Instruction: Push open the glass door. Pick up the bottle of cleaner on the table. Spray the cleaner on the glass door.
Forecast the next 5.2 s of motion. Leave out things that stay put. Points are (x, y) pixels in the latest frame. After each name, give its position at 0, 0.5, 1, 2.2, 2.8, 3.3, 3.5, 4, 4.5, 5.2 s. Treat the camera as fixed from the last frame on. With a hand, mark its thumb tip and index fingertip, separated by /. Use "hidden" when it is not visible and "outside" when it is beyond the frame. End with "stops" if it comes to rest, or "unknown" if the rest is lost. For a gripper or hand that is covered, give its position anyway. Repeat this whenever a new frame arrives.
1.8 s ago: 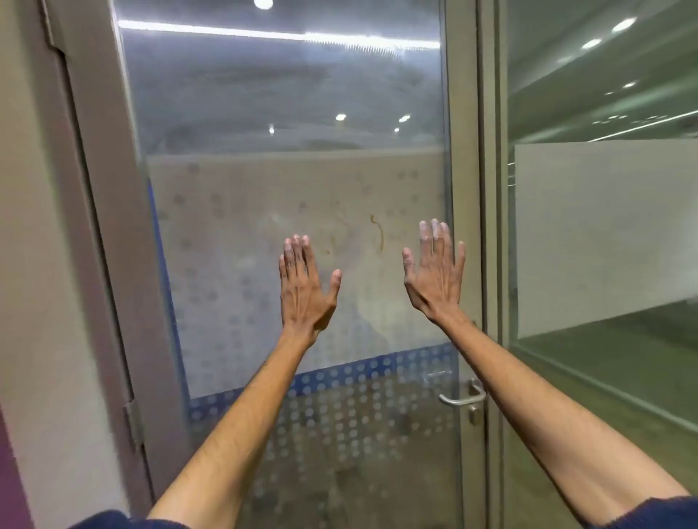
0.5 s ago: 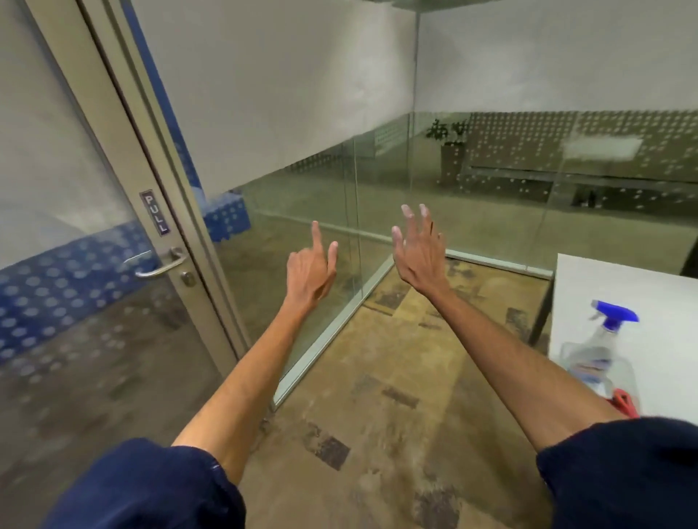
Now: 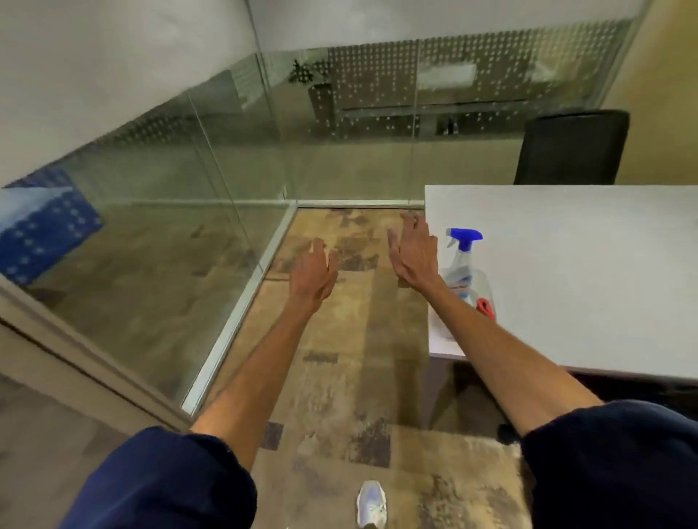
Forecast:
clear spray bottle with blue trigger: (459, 273) (459, 273) (459, 273) (427, 231) (320, 253) (174, 349) (97, 403) outside outside outside
left hand: (333, 249)/(323, 248) (395, 252)/(394, 254) (436, 267)/(432, 268) (455, 245)/(417, 232) (349, 268)/(315, 263) (212, 375)/(174, 352) (143, 435)/(92, 416) outside outside unknown
right hand: (392, 228)/(403, 220) (463, 246)/(475, 246) (461, 260)/(475, 252) (425, 208)/(436, 214) (306, 223)/(307, 202) (123, 338)/(133, 254) (18, 409)/(48, 344) outside outside unknown

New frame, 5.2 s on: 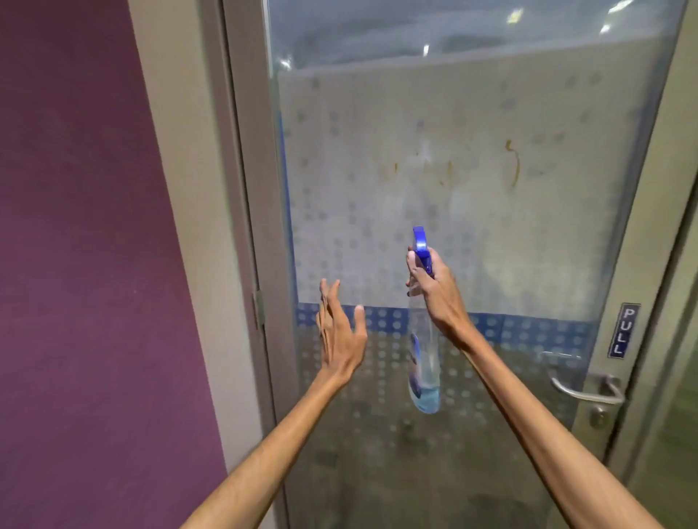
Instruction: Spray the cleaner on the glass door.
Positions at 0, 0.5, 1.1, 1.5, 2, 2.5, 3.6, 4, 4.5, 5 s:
clear spray bottle with blue trigger: (422, 325) (383, 224) (386, 191) (401, 205) (445, 206) (492, 217) (569, 250) (597, 303) (678, 392) outside
left hand: (358, 306)/(336, 280) (350, 184)/(329, 160) (353, 176)/(331, 150) (353, 176)/(331, 151) (381, 179)/(356, 153) (451, 207)/(431, 175) (507, 229)/(488, 195) (561, 281)/(557, 268) (656, 409)/(665, 421) outside
right hand: (408, 253)/(407, 265) (382, 157)/(375, 154) (387, 125)/(386, 136) (388, 126)/(403, 152) (449, 127)/(454, 156) (496, 136)/(495, 154) (584, 170)/(573, 185) (607, 224)/(594, 235) outside/(678, 314) outside

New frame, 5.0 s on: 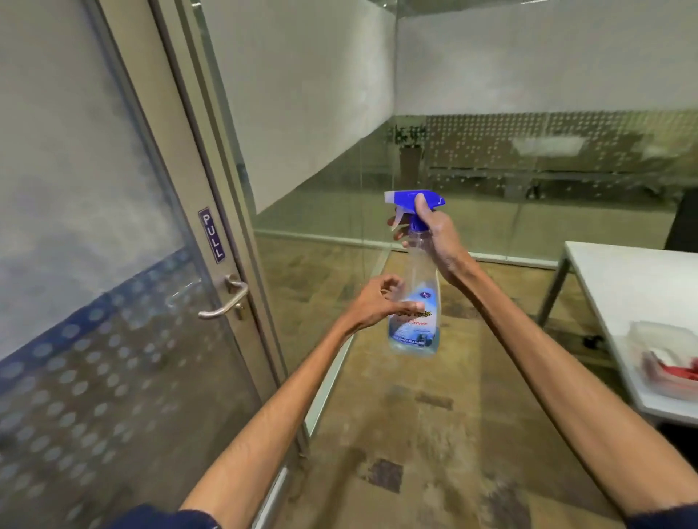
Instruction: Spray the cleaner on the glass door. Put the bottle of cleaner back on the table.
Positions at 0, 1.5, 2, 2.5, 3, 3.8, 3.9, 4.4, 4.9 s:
clear spray bottle with blue trigger: (418, 278) outside outside outside outside outside outside outside outside
left hand: (423, 308)/(406, 293) outside outside outside outside outside outside outside outside
right hand: (416, 195)/(393, 221) outside outside outside outside outside outside outside outside

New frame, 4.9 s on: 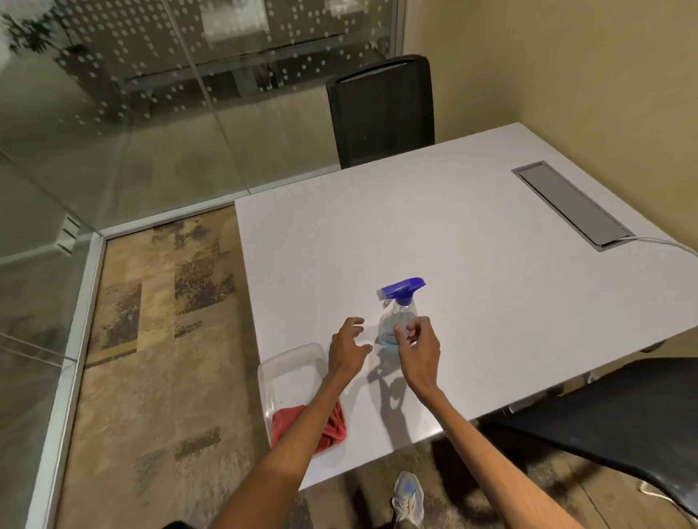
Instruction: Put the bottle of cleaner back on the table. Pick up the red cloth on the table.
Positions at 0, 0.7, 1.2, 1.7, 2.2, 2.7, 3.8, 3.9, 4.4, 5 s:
red cloth: (308, 426) (308, 426) (305, 432) (299, 395) (296, 398) (304, 415) (247, 418) (248, 421) (117, 457) outside
left hand: (371, 349)/(364, 325) (275, 397)/(279, 383) (267, 420)/(269, 419) (272, 401)/(273, 399) (259, 354)/(284, 387) (302, 411)/(305, 432) (268, 380)/(264, 358) (251, 390)/(251, 365) (76, 423)/(84, 411) outside
right hand: (399, 329)/(407, 334) (306, 390)/(314, 379) (328, 398)/(331, 387) (321, 363)/(321, 363) (321, 364)/(302, 361) (335, 363)/(319, 357) (295, 390)/(297, 336) (277, 400)/(269, 354) (166, 413)/(167, 392) outside

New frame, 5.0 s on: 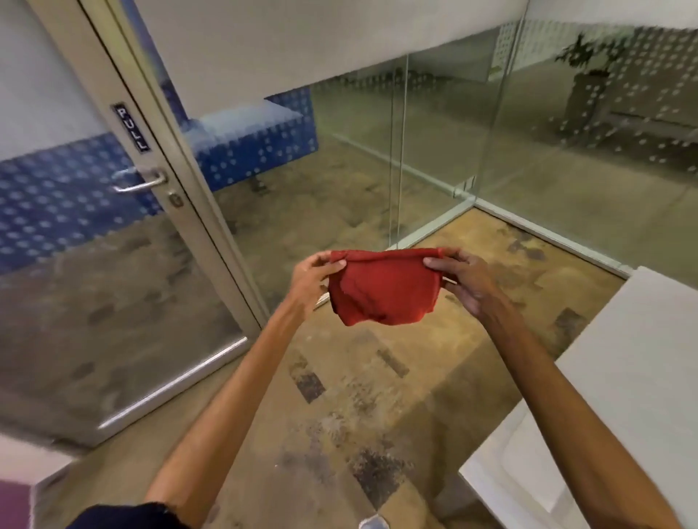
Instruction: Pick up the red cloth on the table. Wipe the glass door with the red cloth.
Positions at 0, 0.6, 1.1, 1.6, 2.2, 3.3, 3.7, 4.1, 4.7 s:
red cloth: (385, 286) (245, 324) (100, 367) outside outside outside outside outside outside
left hand: (346, 269)/(341, 260) (193, 318)/(193, 304) (40, 377)/(36, 354) outside outside outside outside outside outside
right hand: (425, 266)/(433, 253) (272, 286)/(279, 270) (104, 316)/(108, 295) (1, 324)/(8, 303) outside outside outside outside outside

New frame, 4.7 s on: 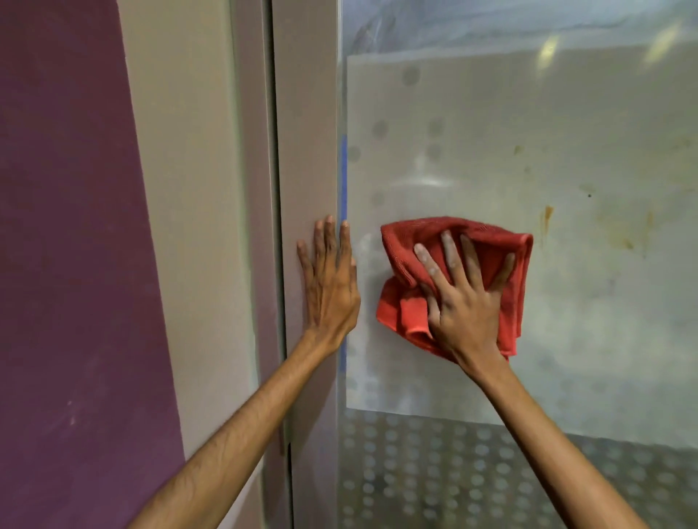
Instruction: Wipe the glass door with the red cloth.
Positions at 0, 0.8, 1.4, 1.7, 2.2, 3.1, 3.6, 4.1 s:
red cloth: (456, 287) (557, 225) (590, 237) (566, 210) (618, 208) outside outside outside
left hand: (344, 260)/(336, 225) (396, 233)/(390, 195) (441, 224)/(434, 186) (448, 211)/(435, 176) (458, 234)/(447, 197) (525, 219)/(515, 177) (567, 226)/(567, 181) (604, 224)/(601, 178)
right hand: (428, 285)/(422, 244) (521, 228)/(537, 178) (552, 240)/(564, 191) (524, 217)/(529, 167) (573, 204)/(594, 152) (668, 248)/(687, 192) outside outside

